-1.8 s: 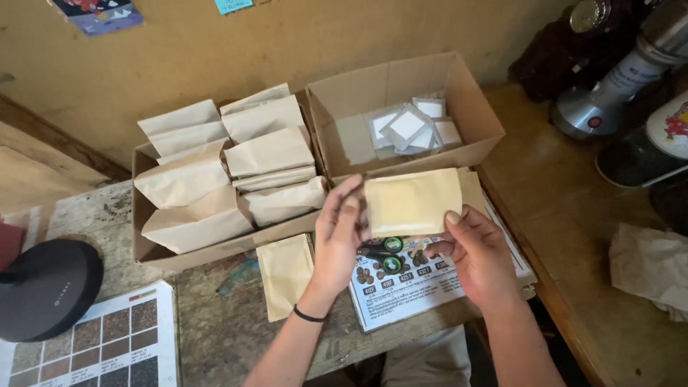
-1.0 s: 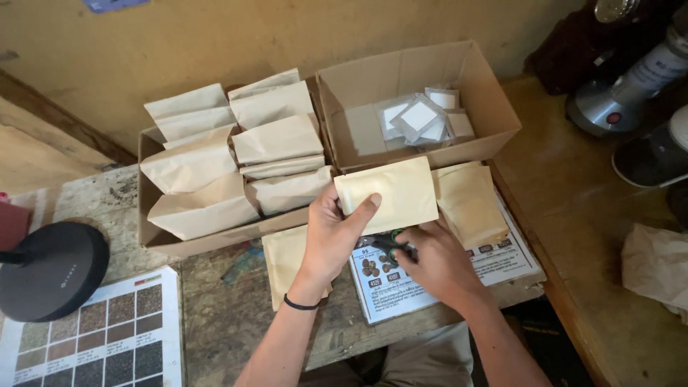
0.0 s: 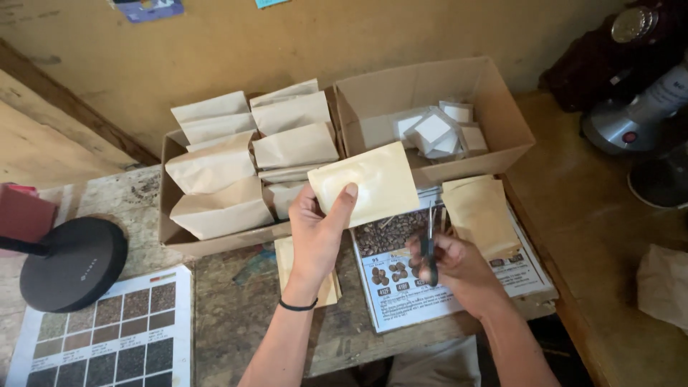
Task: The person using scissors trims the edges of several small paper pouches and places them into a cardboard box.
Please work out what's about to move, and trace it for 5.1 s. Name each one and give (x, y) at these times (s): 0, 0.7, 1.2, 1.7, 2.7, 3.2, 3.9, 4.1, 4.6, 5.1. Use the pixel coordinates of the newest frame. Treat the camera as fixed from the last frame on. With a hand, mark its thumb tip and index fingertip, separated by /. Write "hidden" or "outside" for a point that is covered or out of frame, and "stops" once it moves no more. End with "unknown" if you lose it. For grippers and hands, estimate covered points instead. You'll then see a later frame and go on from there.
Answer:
right hand: (414, 278)/(413, 252) (412, 280)/(410, 265) (407, 281)/(405, 266) (407, 277)/(407, 267) (405, 275)/(406, 265) (405, 277)/(406, 268) (404, 275)/(408, 271) (405, 275)/(411, 272) (403, 273)/(415, 274) (400, 271)/(410, 274)

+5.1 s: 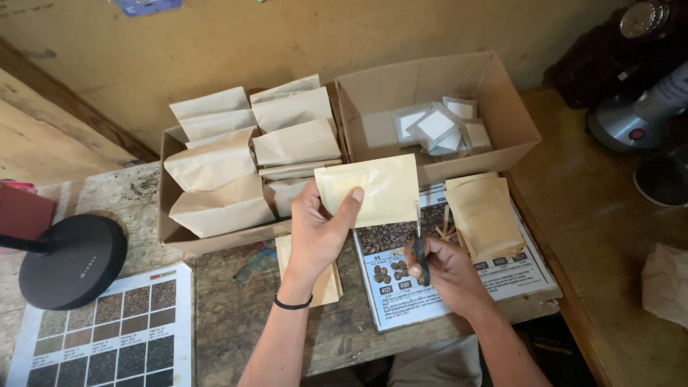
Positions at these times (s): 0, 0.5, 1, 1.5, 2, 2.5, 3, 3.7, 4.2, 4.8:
black and green scissors: (419, 245) (419, 243) (420, 242) (421, 240) (422, 237) (422, 236) (422, 233) (424, 231) stops
left hand: (359, 188)/(349, 190) (358, 188)/(350, 192) (361, 187)/(353, 190) (364, 185)/(357, 191) (365, 188)/(358, 188) (365, 190)/(360, 189) stops
right hand: (402, 268)/(412, 271) (403, 267)/(414, 271) (402, 263)/(411, 268) (403, 260)/(412, 265) (405, 259)/(414, 264) (405, 258)/(412, 265) (404, 256)/(415, 263) (404, 253)/(416, 258) stops

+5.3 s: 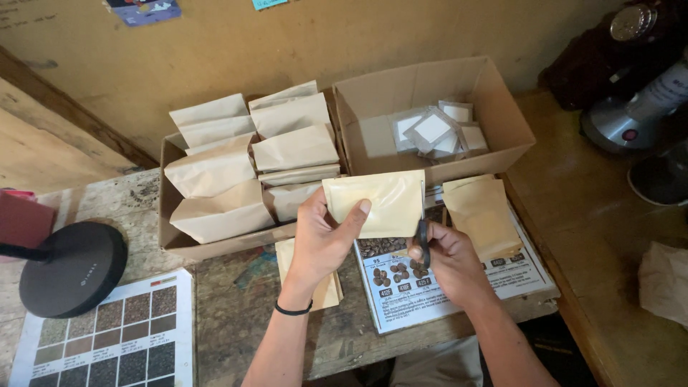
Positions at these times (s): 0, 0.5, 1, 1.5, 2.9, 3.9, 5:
kraft paper pouch: (374, 204) (376, 206) (379, 207) (379, 208) (377, 202) (397, 207) (396, 215)
black and green scissors: (424, 227) (425, 225) (427, 224) (430, 220) (403, 268) stops
left hand: (367, 199)/(363, 193) (370, 200)/(365, 196) (375, 201)/(370, 195) (376, 201)/(369, 194) (361, 196)/(360, 194) (371, 197)/(376, 197) (363, 201)/(365, 213)
right hand: (403, 250)/(416, 254) (403, 247)/(416, 251) (403, 243)/(417, 247) (403, 239)/(414, 243) (447, 220)/(445, 203) (431, 222)/(430, 221) (434, 230)/(433, 232)

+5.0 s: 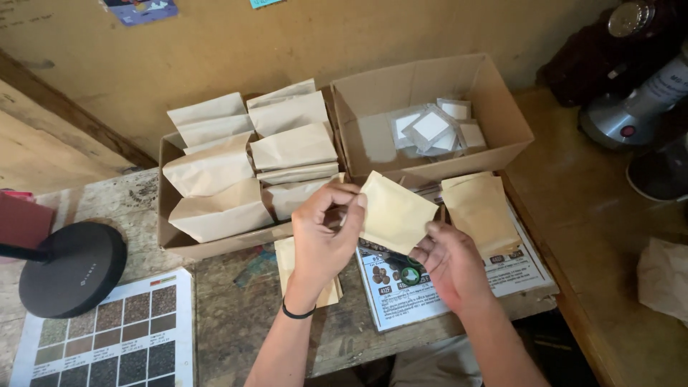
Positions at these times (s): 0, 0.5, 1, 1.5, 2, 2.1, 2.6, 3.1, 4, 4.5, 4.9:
kraft paper pouch: (394, 213) (375, 215) (369, 230) (396, 224) (403, 220) (405, 221) (401, 219) (404, 229) (406, 219) (377, 217) (394, 243)
white sachet in clear wrapper: hidden hidden hidden hidden hidden hidden hidden hidden (420, 266) (457, 133) (442, 123)
left hand: (361, 200)/(363, 211) (370, 223)/(367, 160) (312, 207)/(350, 167) (359, 182)/(388, 182) (389, 188)/(406, 192) (393, 188)/(416, 191) (381, 189)/(404, 195) (379, 195)/(393, 185) (366, 182)/(417, 166) (347, 191)/(372, 211) (394, 214)/(387, 240)
right hand: (432, 227)/(432, 230) (407, 241)/(402, 241) (407, 267)/(401, 253) (420, 254)/(417, 247) (426, 244)/(428, 237) (435, 245)/(416, 225) (422, 235)/(425, 242) (423, 250)/(432, 252) (434, 262)/(435, 235) (466, 164)/(476, 142) (395, 216)/(392, 210)

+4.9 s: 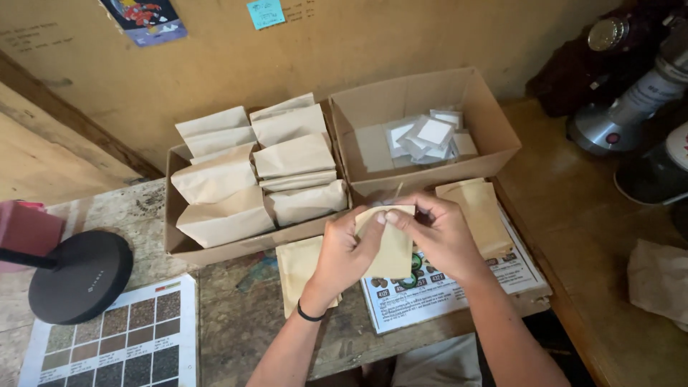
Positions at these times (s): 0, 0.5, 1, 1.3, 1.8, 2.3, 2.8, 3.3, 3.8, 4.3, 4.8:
kraft paper pouch: (387, 241) (376, 230) (379, 237) (328, 267) (310, 275) (311, 268) (300, 278) stops
kraft paper pouch: (477, 217) (477, 217) (477, 217) (477, 217) (477, 217) (477, 217) (469, 216) (469, 215) (442, 224) (410, 242) (402, 217)
left hand: (387, 214)/(380, 238) (344, 201)/(348, 240) (358, 248)/(352, 260) (295, 287)/(293, 297) (278, 293)/(268, 297) (319, 277)/(320, 268) (430, 241)/(433, 221) (408, 231)/(413, 212) (425, 231)/(419, 213) (400, 222)/(401, 229) (400, 212)/(396, 212)
right hand: (387, 216)/(384, 211) (383, 252)/(385, 253) (383, 235)/(397, 246) (337, 266)/(351, 250) (314, 280)/(312, 268) (363, 263)/(358, 256) (460, 224)/(489, 202) (453, 223)/(499, 191) (444, 226)/(453, 226) (427, 226)/(426, 235) (439, 215)/(441, 226)

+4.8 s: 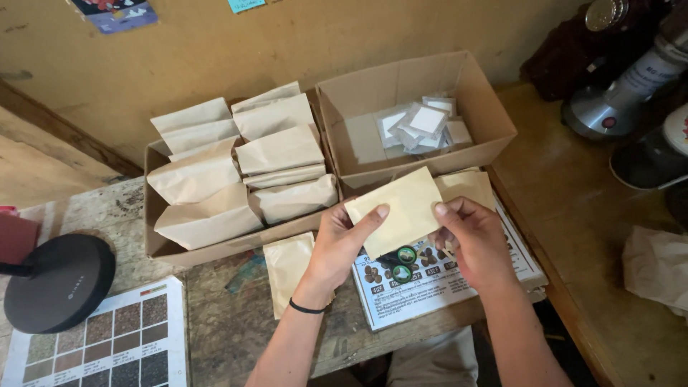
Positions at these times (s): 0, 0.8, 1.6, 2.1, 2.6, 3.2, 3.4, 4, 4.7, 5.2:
black and green scissors: (396, 261) (393, 259) (418, 255) (405, 244) stops
kraft paper pouch: (397, 212) (378, 198) (340, 182) (341, 184) stops
left hand: (394, 208)/(391, 207) (368, 197)/(366, 202) (321, 191)/(324, 177) (328, 181)/(326, 188) (331, 180)/(330, 189) stops
right hand: (435, 208)/(437, 220) (404, 270)/(411, 264) (405, 286)/(409, 262) (394, 277)/(391, 254) (392, 269)/(392, 255) stops

